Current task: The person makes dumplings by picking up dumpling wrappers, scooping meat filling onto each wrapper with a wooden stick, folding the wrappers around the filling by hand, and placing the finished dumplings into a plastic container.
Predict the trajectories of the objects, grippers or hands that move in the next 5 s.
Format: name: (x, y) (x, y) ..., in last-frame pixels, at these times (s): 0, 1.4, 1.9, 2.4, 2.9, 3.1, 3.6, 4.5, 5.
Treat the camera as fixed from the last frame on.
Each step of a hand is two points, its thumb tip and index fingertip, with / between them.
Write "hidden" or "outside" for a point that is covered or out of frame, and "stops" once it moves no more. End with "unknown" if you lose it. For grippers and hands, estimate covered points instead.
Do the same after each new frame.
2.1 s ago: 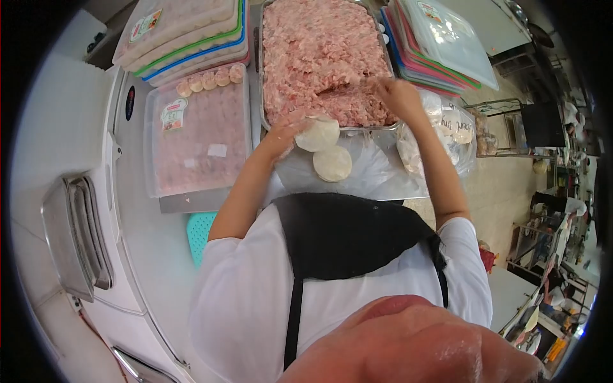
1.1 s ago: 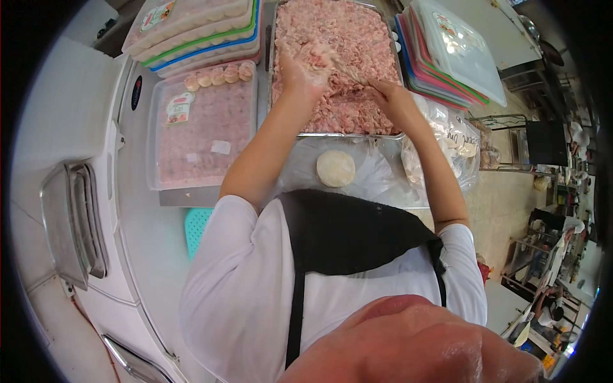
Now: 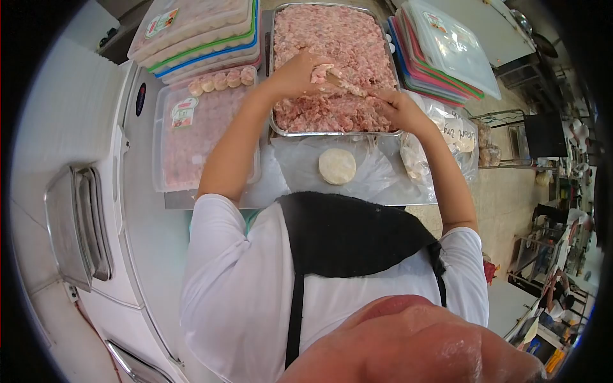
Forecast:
wooden filling stick: (351, 87) (380, 90) (375, 76) (370, 86) (373, 77) (371, 89) (369, 86) (354, 95) (359, 96)
round dumpling wrapper / dumpling: (323, 74) (337, 75) (327, 71) (236, 84) (185, 94) stops
round dumpling wrapper / dumpling: hidden hidden hidden hidden hidden hidden hidden (326, 132) (291, 90)
left hand: (329, 89)/(332, 63) (349, 93)/(348, 67) (338, 89)/(333, 59) (245, 98)/(238, 79) (187, 98)/(166, 82) (189, 95)/(171, 79) (295, 120)/(296, 106) (325, 126)/(326, 122) (283, 78)/(287, 73)
right hand: (375, 102)/(368, 92) (398, 107)/(391, 97) (410, 95)/(405, 83) (395, 102)/(392, 93) (391, 90)/(388, 91) (401, 92)/(406, 93) (399, 93)/(401, 96) (373, 101)/(378, 102) (365, 102)/(372, 103)

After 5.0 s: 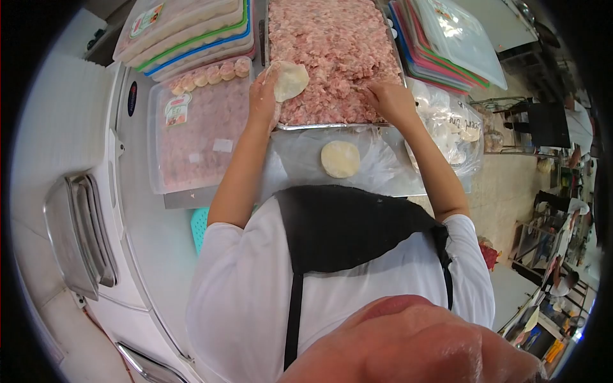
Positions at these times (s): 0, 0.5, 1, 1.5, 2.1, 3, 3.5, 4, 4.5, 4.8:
wooden filling stick: (362, 86) (363, 100) (367, 77) (351, 78) (372, 67) (377, 68) (348, 66) (355, 75) (370, 67) (371, 62)
round dumpling wrapper / dumpling: (289, 81) (322, 105) (343, 76) (317, 75) (330, 52) (328, 59) (329, 59) (339, 64) (334, 60) (296, 56)
left hand: (281, 70)/(284, 64) (318, 98)/(316, 88) (307, 49)/(337, 45) (282, 43)/(315, 40) (346, 72)/(335, 28) (334, 76)/(325, 46) (346, 75)/(336, 60) (349, 81)/(347, 54) (347, 80)/(339, 53) (313, 74)/(302, 49)
right hand: (368, 92)/(375, 93) (372, 105)/(379, 108) (386, 87)/(379, 84) (385, 93)/(379, 81) (400, 89)/(392, 85) (405, 88)/(402, 82) (382, 88)/(378, 75) (392, 93)/(384, 87) (403, 89)/(396, 76) (392, 82)/(390, 72)

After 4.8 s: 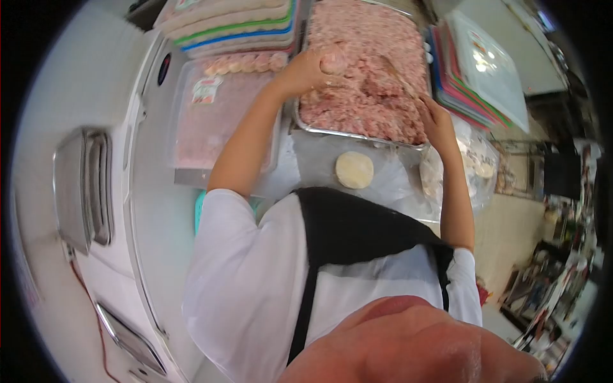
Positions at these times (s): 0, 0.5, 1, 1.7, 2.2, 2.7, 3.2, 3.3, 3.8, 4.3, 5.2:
wooden filling stick: (402, 81) (400, 77) (397, 82) (397, 110) (389, 104) (386, 115) (405, 114) (411, 96) (379, 82) (398, 54) (393, 95)
round dumpling wrapper / dumpling: (332, 62) (192, 73) (199, 71) stops
round dumpling wrapper / dumpling: hidden hidden hidden hidden hidden (344, 137) (368, 131) (366, 104) (354, 75) (355, 60) (358, 68)
left hand: (345, 82)/(339, 56) (197, 74)/(179, 62) (204, 71)/(193, 59) (348, 158)/(354, 149) (360, 168)/(359, 164) (342, 131)/(344, 129) (366, 125)/(372, 119) (358, 88)/(369, 86) (317, 47)/(348, 45) (354, 48)/(359, 36) (365, 82)/(362, 57)
right hand: (418, 105)/(418, 95) (412, 101)/(405, 98) (416, 107)/(413, 96) (415, 120)/(416, 121) (406, 113)/(408, 113) (395, 122)/(400, 124) (409, 108)/(406, 122) (417, 102)/(410, 114) (402, 109)/(399, 95) (427, 94)/(417, 87) (413, 113)/(411, 102)

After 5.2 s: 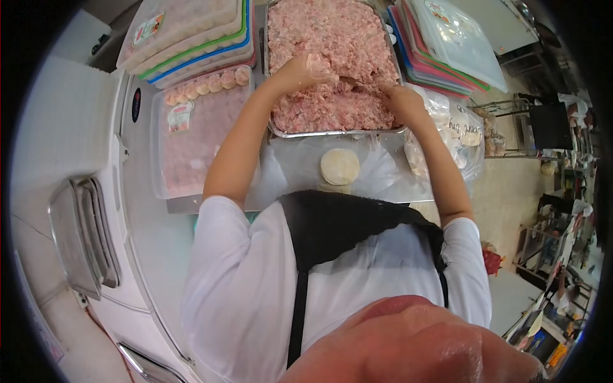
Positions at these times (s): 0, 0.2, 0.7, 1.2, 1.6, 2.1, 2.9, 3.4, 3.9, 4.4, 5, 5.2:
wooden filling stick: (362, 84) (370, 71) (343, 73) (349, 79) (353, 62) (373, 75) (367, 89) (368, 107) (374, 74) (372, 82) (368, 104) (389, 109)
round dumpling wrapper / dumpling: (319, 65) (319, 64) (324, 68) (330, 73) (315, 70) (179, 113) (159, 100) (165, 109) stops
round dumpling wrapper: (335, 189) (335, 189) (335, 189) (335, 189) (335, 189) (335, 189) (335, 189) (335, 189) (336, 192) (318, 156) hidden hidden
stack of round dumpling wrappers: (340, 167) (340, 167) (340, 167) (340, 167) (340, 167) (340, 167) (340, 167) (340, 167) (340, 167) (340, 167) (341, 166) (326, 144)
left hand: (330, 78)/(323, 53) (329, 79)/(324, 39) (333, 82)/(330, 68) (340, 90)/(335, 60) (331, 84)/(322, 57) (189, 118)/(178, 111) (167, 103)/(162, 94) (318, 188)/(323, 183) (330, 203)/(333, 195) (326, 169)/(321, 157) (340, 175)/(340, 156) (323, 152)/(320, 132)
right hand: (385, 97)/(382, 87) (399, 96)/(395, 86) (375, 100)/(370, 86) (386, 99)/(377, 88) (398, 88)/(390, 74) (399, 96)/(392, 86) (388, 89)/(385, 89) (398, 115)/(401, 112) (402, 76)/(407, 79) (393, 82)/(397, 83) (380, 107)/(369, 90) (356, 142)/(350, 118)

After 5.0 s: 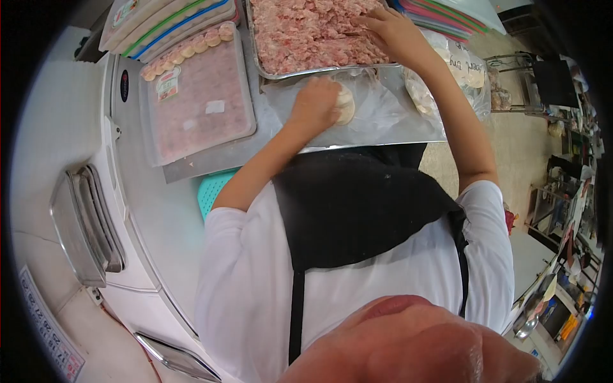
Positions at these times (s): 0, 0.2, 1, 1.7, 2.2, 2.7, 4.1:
wooden filling stick: (358, 34) (381, 35) stops
stack of round dumpling wrappers: (340, 103) (320, 78) (337, 60) (288, 99) (307, 62) (344, 64) (328, 99)
left hand: (339, 111)/(337, 91) (316, 84)/(311, 66) (286, 44)/(330, 43) (281, 102)/(274, 91) (277, 34)/(331, 27) (275, 43)/(340, 37) (312, 88)/(316, 81)
right hand: (372, 36)/(358, 20) (350, 67)/(341, 46) (344, 55)/(329, 37) (347, 87)/(341, 75) (321, 86)/(299, 76) (346, 57)/(333, 39) (348, 96)/(345, 86)

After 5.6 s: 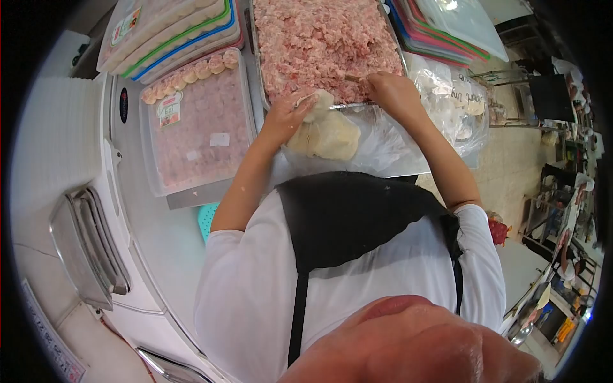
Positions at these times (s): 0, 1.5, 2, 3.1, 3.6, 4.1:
wooden filling stick: (362, 79) (355, 65) (357, 71) (357, 62) (374, 56) (371, 64)
round dumpling wrapper / dumpling: (319, 103) (324, 59) (326, 68) (311, 58) (321, 46) (323, 55)
left hand: (315, 100)/(314, 95) (310, 33)/(323, 28) (316, 47)/(316, 43) (279, 31)/(304, 24) (336, 60)/(327, 22) (339, 69)/(330, 56)
right hand: (373, 85)/(378, 87) (393, 88)/(386, 70) (384, 91)/(378, 74) (397, 78)/(388, 66) (403, 75)/(391, 69) (405, 80)/(396, 65)

